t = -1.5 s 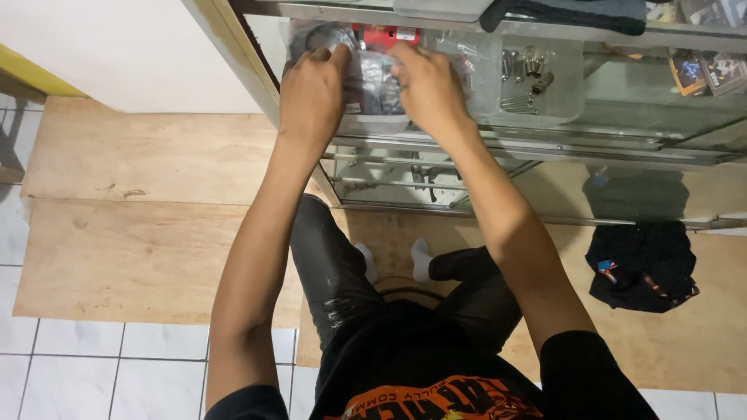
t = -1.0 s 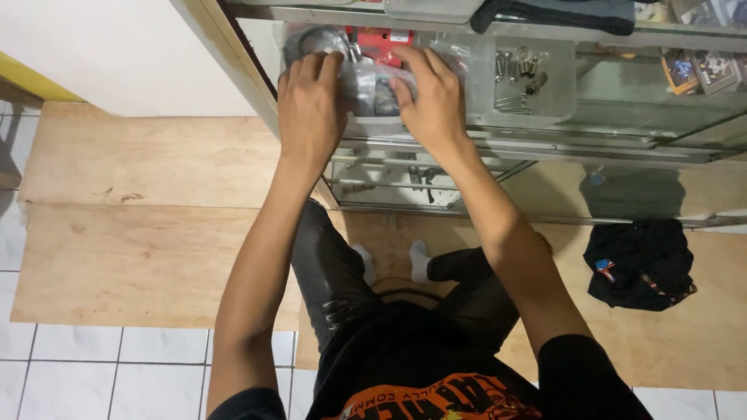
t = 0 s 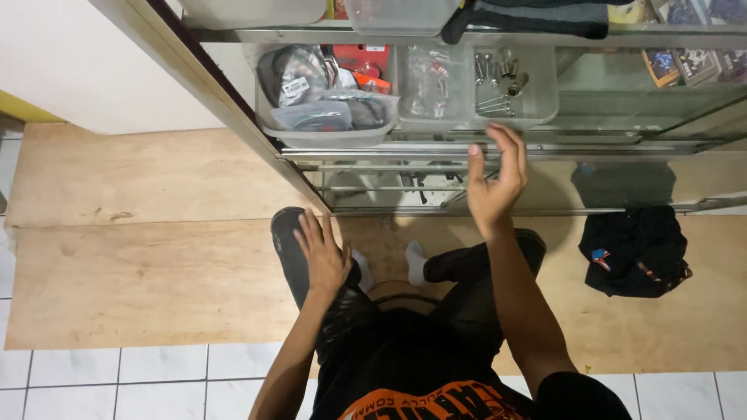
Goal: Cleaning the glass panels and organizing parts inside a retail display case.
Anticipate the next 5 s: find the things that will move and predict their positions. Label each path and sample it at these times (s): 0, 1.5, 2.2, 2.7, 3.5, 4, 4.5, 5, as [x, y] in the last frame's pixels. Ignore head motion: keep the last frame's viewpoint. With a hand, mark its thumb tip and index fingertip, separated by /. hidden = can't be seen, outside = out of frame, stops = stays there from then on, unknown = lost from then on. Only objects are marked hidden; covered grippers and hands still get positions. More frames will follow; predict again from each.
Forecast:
small clear tub of bolts and metal parts: [514, 84] [524, 198] [452, 255] [440, 260] [448, 270] [463, 279] [485, 274] [567, 183]
left hand: [348, 238]/[324, 212] [421, 247]/[433, 219] [410, 259]/[405, 225] [409, 267]/[398, 235] [418, 275]/[408, 239] [419, 273]/[417, 240] [435, 262]/[433, 228] [414, 264]/[410, 238]
right hand: [475, 146]/[489, 128] [507, 263]/[504, 256] [466, 330]/[471, 304] [449, 263]/[454, 240] [470, 256]/[464, 233] [520, 274]/[527, 242] [521, 302]/[502, 283] [601, 213]/[574, 205]

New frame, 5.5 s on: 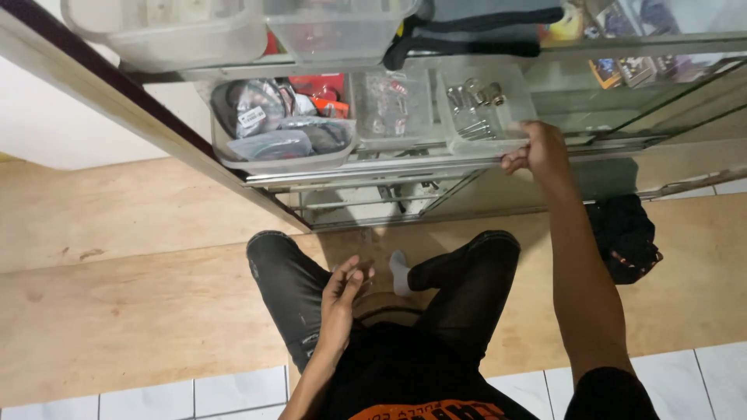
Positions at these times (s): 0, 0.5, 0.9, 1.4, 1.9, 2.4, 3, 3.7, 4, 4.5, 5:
small clear tub of bolts and metal parts: [487, 107] [463, 95] [457, 103] stops
grey and yellow cleaning cloth: [479, 26] [479, 26] [479, 26] [479, 26] outside [451, 62] [317, 32] [303, 38] [300, 32] [297, 17] outside
empty translucent plastic tub: [169, 30] [169, 30] [169, 30] [169, 30] outside outside [457, 14] [419, 6] [434, 0] outside outside
empty clear rectangular plastic box: [336, 29] [336, 29] [336, 29] [336, 29] outside [523, 4] [652, 40] [583, 24] [613, 6] outside outside
left hand: [356, 274]/[358, 258] [357, 268]/[359, 254] [315, 243]/[310, 228] [286, 48]/outside [284, 16]/outside [414, 17]/outside [566, 19]/[570, 19] [521, 51]/[525, 11] [524, 32]/outside [568, 94]/outside [285, 295]/[273, 281]
right hand: [526, 121]/[511, 128] [500, 103]/[490, 111] [511, 96]/[530, 106] [431, 70]/outside [402, 89]/[434, 2] [341, 107]/[349, 58] [291, 94]/[270, 50] [289, 97]/[266, 49] [295, 100]/[279, 41] [289, 82]/[280, 18] [171, 24]/outside

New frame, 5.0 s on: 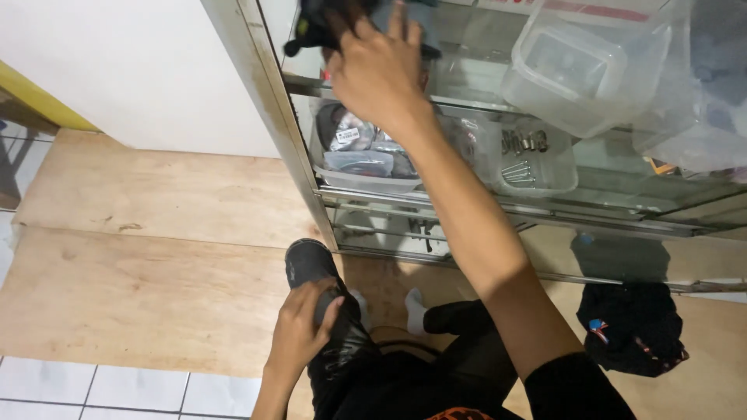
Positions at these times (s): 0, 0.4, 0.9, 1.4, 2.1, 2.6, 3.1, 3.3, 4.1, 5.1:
grey and yellow cleaning cloth: [356, 23] [345, 59] [372, 42] [358, 59] [416, 84] [368, 85] [402, 191] [428, 230] [514, 243] [501, 239]
empty translucent plastic tub: [584, 68] [584, 68] [584, 68] [584, 68] [584, 68] [611, 102] [461, 68] [411, 61] [352, 54] [352, 54]
empty clear rectangular plastic box: [703, 99] [703, 99] [703, 99] [703, 99] [703, 99] [703, 99] [703, 99] [703, 99] [717, 150] [511, 82]
left hand: [340, 299]/[334, 283] [336, 294]/[332, 284] [353, 301]/[349, 290] [351, 305]/[346, 296] [342, 307]/[338, 297] [544, 116]/[590, 75] [398, 77]/[407, 64] [342, 61]/[351, 56] [633, 130]/[670, 122] [454, 77]/[451, 80]
right hand: [334, 50]/[344, 17] [341, 94]/[331, 60] [337, 58]/[343, 34] [328, 107]/[326, 70] [394, 135]/[369, 92] [358, 134]/[332, 87] [406, 205]/[397, 186] [469, 243]/[466, 214] [520, 256]/[526, 228] [506, 252]/[512, 228]

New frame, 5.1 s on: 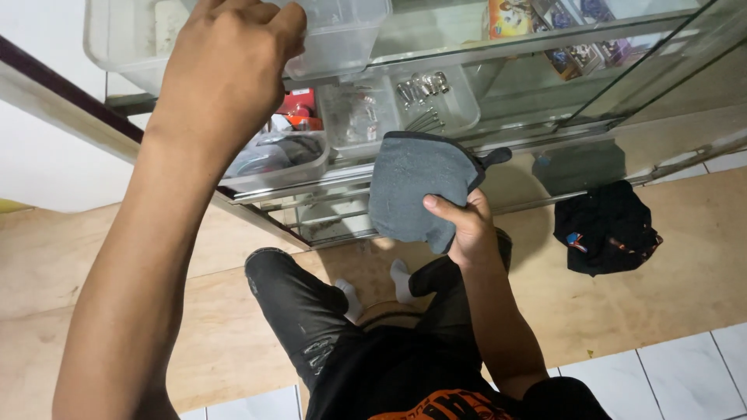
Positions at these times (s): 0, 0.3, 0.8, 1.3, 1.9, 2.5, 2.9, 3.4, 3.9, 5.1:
grey and yellow cleaning cloth: [425, 189] [425, 181] [429, 165] [496, 74] [374, 100] [404, 110] [320, 115] [357, 115] [319, 161] [499, 93]
empty clear rectangular plastic box: [327, 33] [320, 37] [305, 32] [312, 39] [319, 29] [326, 29] [358, 18] [353, 25] [311, 42] [311, 42]
left hand: [279, 46]/[278, 51] [260, 49]/[259, 47] [257, 58]/[241, 57] [298, 72]/[272, 23] [298, 62]/[286, 37] [285, 23]/[273, 17] [328, 34]/[321, 16] [320, 41]/[317, 30] unknown
right hand: [433, 200]/[435, 173] [431, 194]/[430, 161] [436, 180]/[438, 146] [480, 114]/[508, 85] [363, 135]/[350, 93] [401, 177]/[401, 122] [287, 147]/[278, 138] [347, 155]/[327, 126] [310, 189]/[289, 177] [498, 129]/[521, 87]

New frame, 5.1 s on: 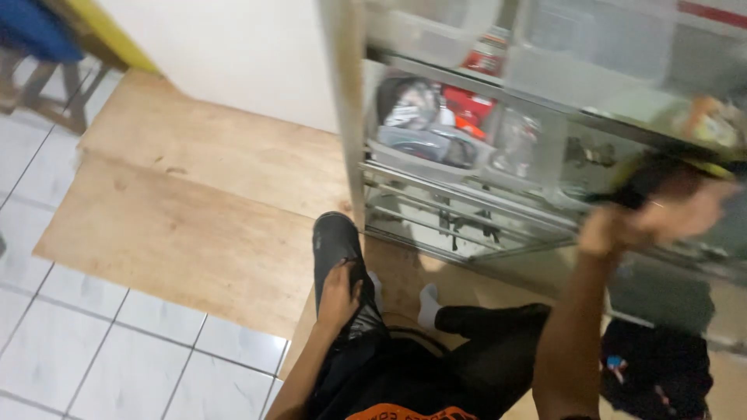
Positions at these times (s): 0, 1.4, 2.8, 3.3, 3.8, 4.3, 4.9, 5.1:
grey and yellow cleaning cloth: [659, 181] [534, 132] [400, 185] [497, 213] [484, 204] [443, 191] [479, 197] [441, 195]
left hand: [357, 280]/[348, 262] [343, 173]/[320, 150] [352, 248]/[342, 228] [356, 249]/[347, 230] [342, 182]/[328, 166] [341, 122]/[317, 94] [341, 123]/[317, 98] [338, 127]/[315, 103]
right hand: [639, 213]/[689, 186] [494, 151]/[525, 117] [411, 196]/[391, 178] [485, 229]/[493, 203] [467, 232]/[483, 193] [439, 221]/[447, 183] [461, 220]/[479, 187] [439, 222]/[450, 186]

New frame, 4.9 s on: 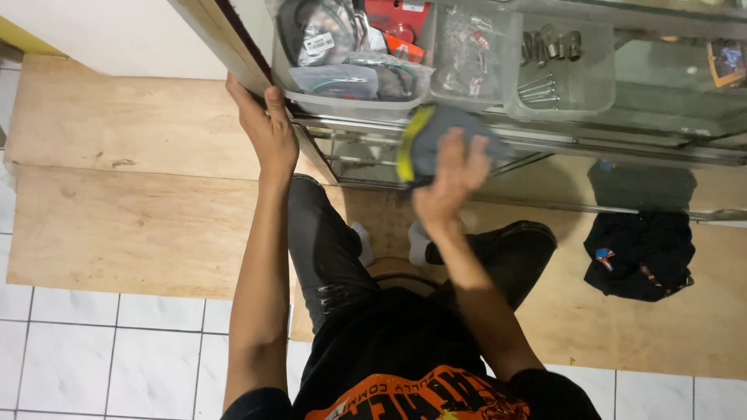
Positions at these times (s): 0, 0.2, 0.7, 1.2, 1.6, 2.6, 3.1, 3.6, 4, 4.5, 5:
grey and yellow cleaning cloth: [449, 146] [409, 149] [468, 154] [517, 158] [427, 163] outside [225, 54] [250, 86] [264, 103] [298, 143] [214, 158]
left hand: [270, 86]/[237, 57] [269, 91]/[236, 64] [304, 191]/[273, 179] [319, 206]/[292, 188] [321, 211]/[296, 190] [322, 210]/[297, 189] [322, 212]/[297, 191] [321, 213]/[296, 193] [321, 213]/[298, 192] [321, 213]/[298, 191] [324, 217]/[303, 194]
right hand: [434, 174]/[449, 134] [412, 178]/[417, 138] [452, 175]/[480, 144] [473, 168]/[526, 155] [418, 181]/[422, 159] outside [247, 69]/[189, 34] unknown

